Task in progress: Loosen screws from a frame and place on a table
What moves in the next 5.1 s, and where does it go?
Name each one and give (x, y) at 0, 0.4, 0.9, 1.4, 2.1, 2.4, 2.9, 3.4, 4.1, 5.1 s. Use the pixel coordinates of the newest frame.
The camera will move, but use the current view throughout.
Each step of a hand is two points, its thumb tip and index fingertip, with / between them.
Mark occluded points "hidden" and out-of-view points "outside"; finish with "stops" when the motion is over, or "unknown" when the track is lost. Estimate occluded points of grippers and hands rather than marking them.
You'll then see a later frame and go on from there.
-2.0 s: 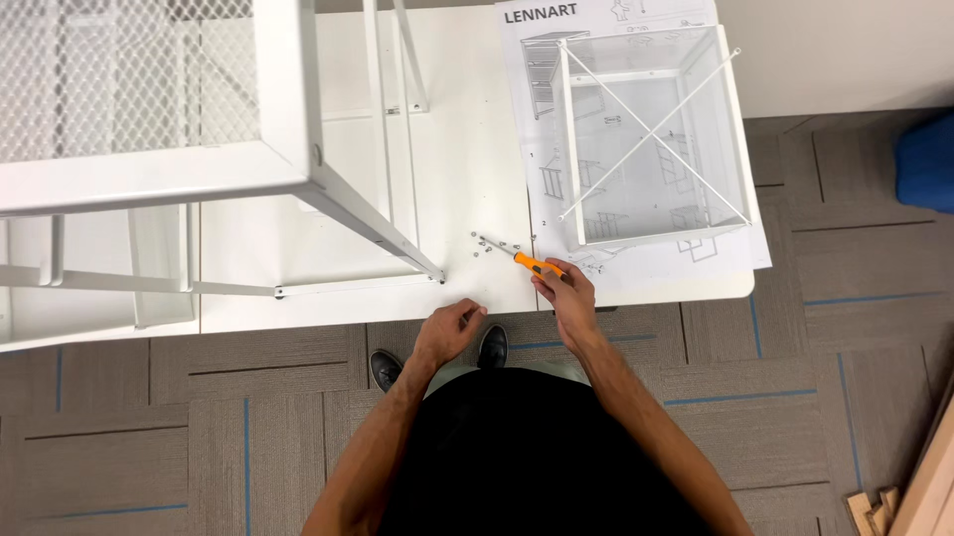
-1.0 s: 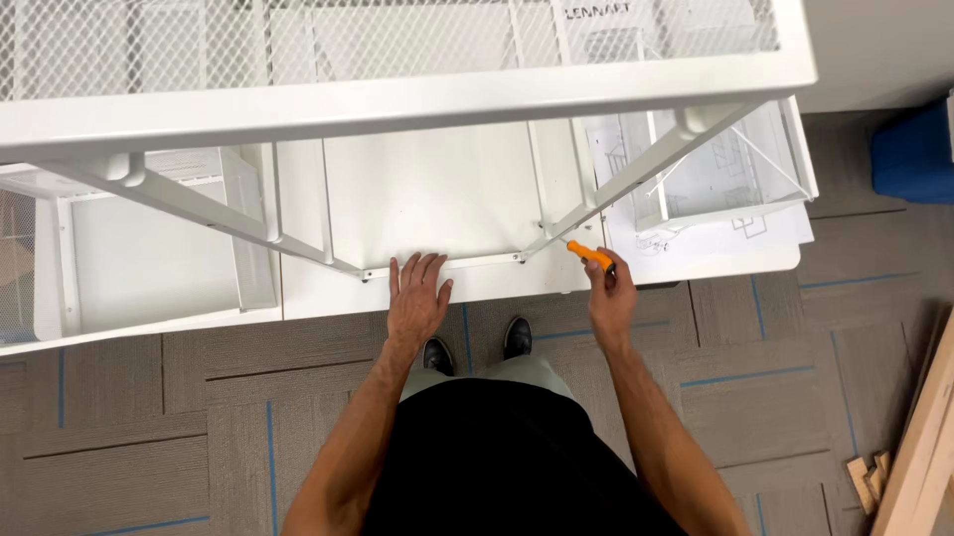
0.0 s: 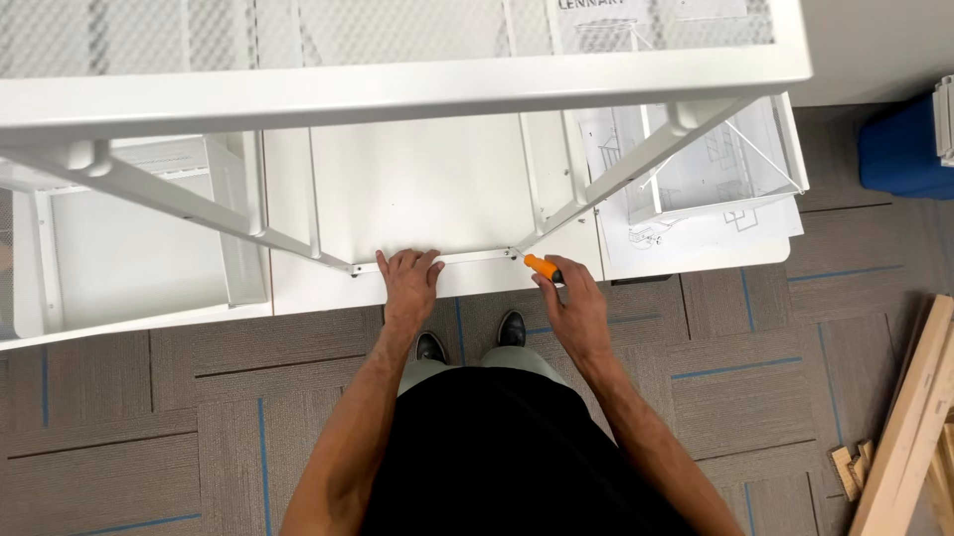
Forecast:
orange-handled screwdriver: (537, 265) (524, 262) (524, 258) (520, 258) (510, 257) stops
right hand: (537, 276)/(548, 258) (520, 269)/(535, 255) (515, 263)/(541, 250) (523, 270)/(526, 247) (526, 268)/(524, 264) (508, 270)/(521, 261) (501, 272)/(510, 249) (507, 252)/(515, 246) (516, 270)/(523, 247) (507, 264)/(513, 257)

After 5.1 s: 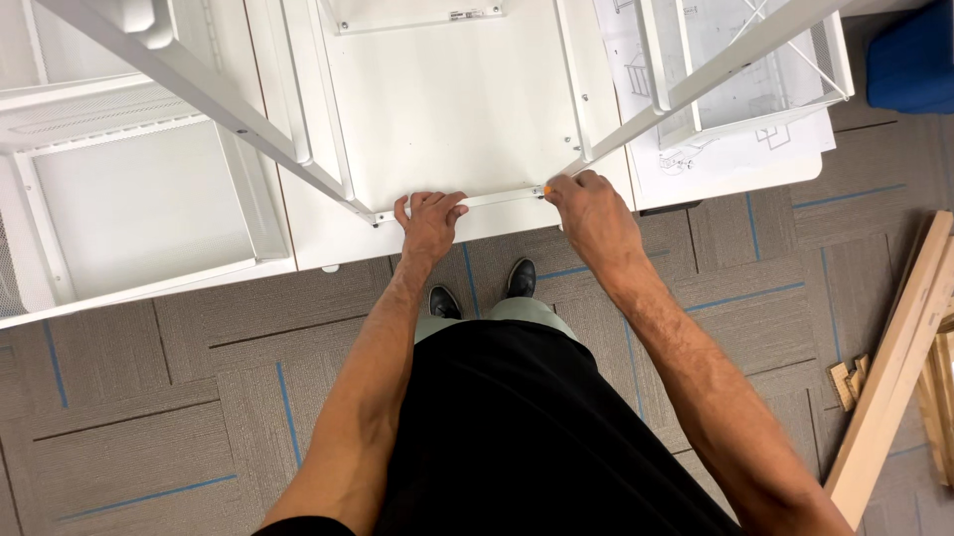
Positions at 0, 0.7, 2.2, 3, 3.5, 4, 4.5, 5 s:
right hand: (552, 197)/(555, 189) (564, 200)/(553, 184) (574, 206)/(551, 202) (560, 201)/(567, 181) (556, 203)/(560, 177) (561, 199)/(561, 178) (565, 202)/(557, 173) (573, 202)/(561, 182)

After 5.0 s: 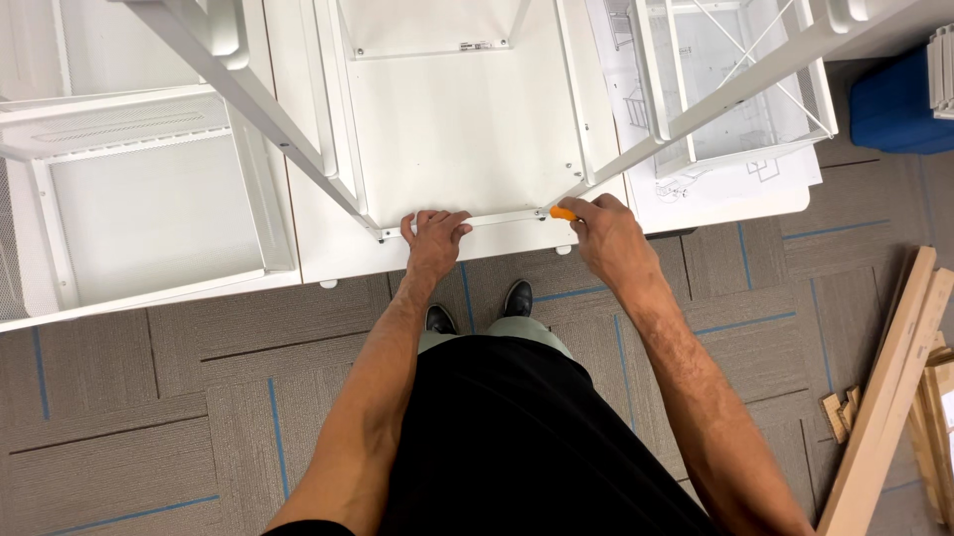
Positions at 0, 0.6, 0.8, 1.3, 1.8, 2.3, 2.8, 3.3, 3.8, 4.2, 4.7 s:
right hand: (576, 223)/(565, 204) (575, 225)/(573, 202) (584, 224)/(572, 203) (580, 225)/(584, 199) (572, 229)/(573, 206) (571, 230)/(573, 202) (580, 223)/(587, 207) (587, 234)/(577, 210) (575, 232)/(585, 201) (583, 227)/(566, 211) (575, 229)/(576, 207)

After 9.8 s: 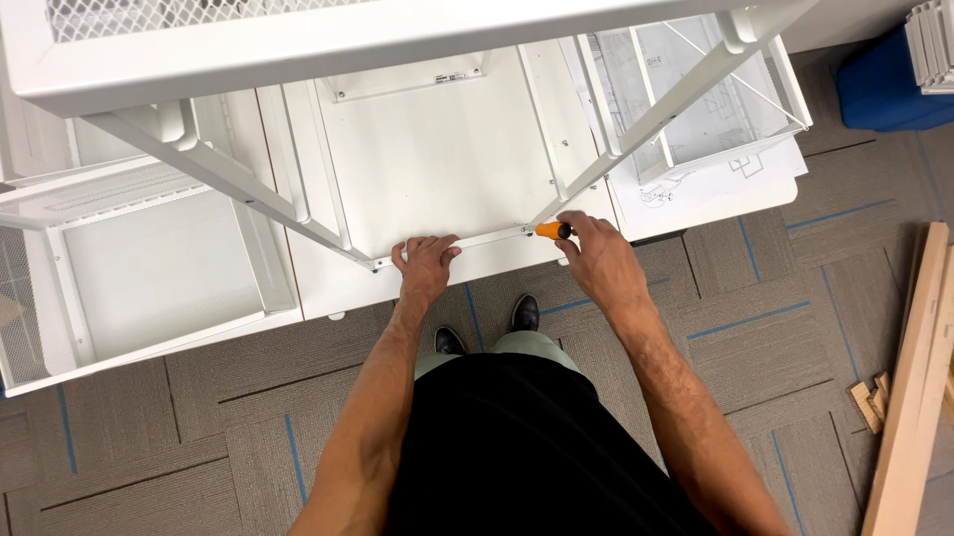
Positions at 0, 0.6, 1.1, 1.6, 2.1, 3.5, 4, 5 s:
orange-handled screwdriver: (549, 229) (544, 229) (558, 231) (583, 235) (628, 211) (620, 211) (590, 224) (583, 58)
white metal frame with mesh top: (426, 92) (426, 92) (426, 92) (426, 92) (426, 92) (426, 92) (426, 92) (410, 54)
small silver screw: (525, 229) (525, 228) (525, 227) (530, 232) (575, 197) hidden hidden hidden
left hand: (456, 247)/(455, 239) (458, 246)/(457, 237) (458, 246)/(457, 237) (458, 246)/(455, 238) (460, 251)/(446, 227) (509, 269)/(501, 266) (369, 276)/(342, 260) (469, 237)/(423, 209)
right hand: (563, 245)/(563, 223) (559, 240)/(553, 229) (570, 244)/(569, 221) (601, 245)/(611, 229) (649, 216)/(652, 215) (647, 219)/(628, 216) (562, 246)/(571, 225) (584, 107)/(580, 123)

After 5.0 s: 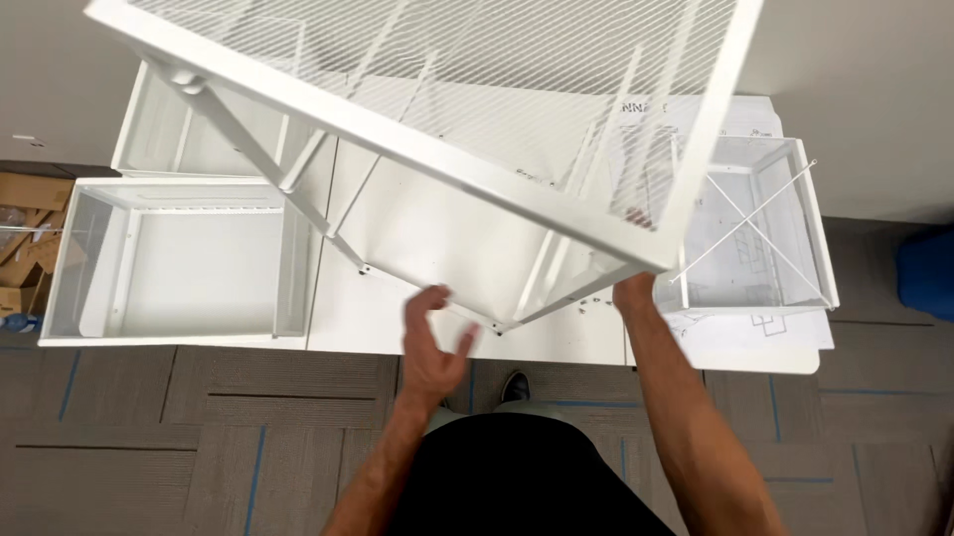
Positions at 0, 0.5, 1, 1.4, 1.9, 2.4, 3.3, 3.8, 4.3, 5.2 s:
orange-handled screwdriver: (626, 189) (641, 111) (684, 147) (635, 236) (540, 292) (650, 209) (630, 244) (555, 333) (419, 277) (386, 264)
white metal frame with mesh top: (470, 156) (447, 152) (482, 98) (493, 68) (468, 88) (500, 96) (484, 120) (509, 131) (536, 144) (536, 144)
left hand: (474, 325)/(440, 288) (537, 313)/(529, 295) (437, 266)/(426, 251) (346, 176)/(329, 154) (316, 101)/(299, 66) (458, 291)/(448, 267) (393, 279)/(394, 269) (367, 263)/(357, 246) (387, 283)/(383, 271) (388, 284)/(385, 272)
right hand: (617, 232)/(611, 244) (624, 100)/(616, 94) (657, 127)/(651, 120) (603, 209)/(610, 207) (506, 263)/(518, 262) (635, 196)/(643, 175) (576, 225)/(596, 216) (530, 305)/(536, 311) (419, 289)/(422, 273) (401, 258)/(410, 267)

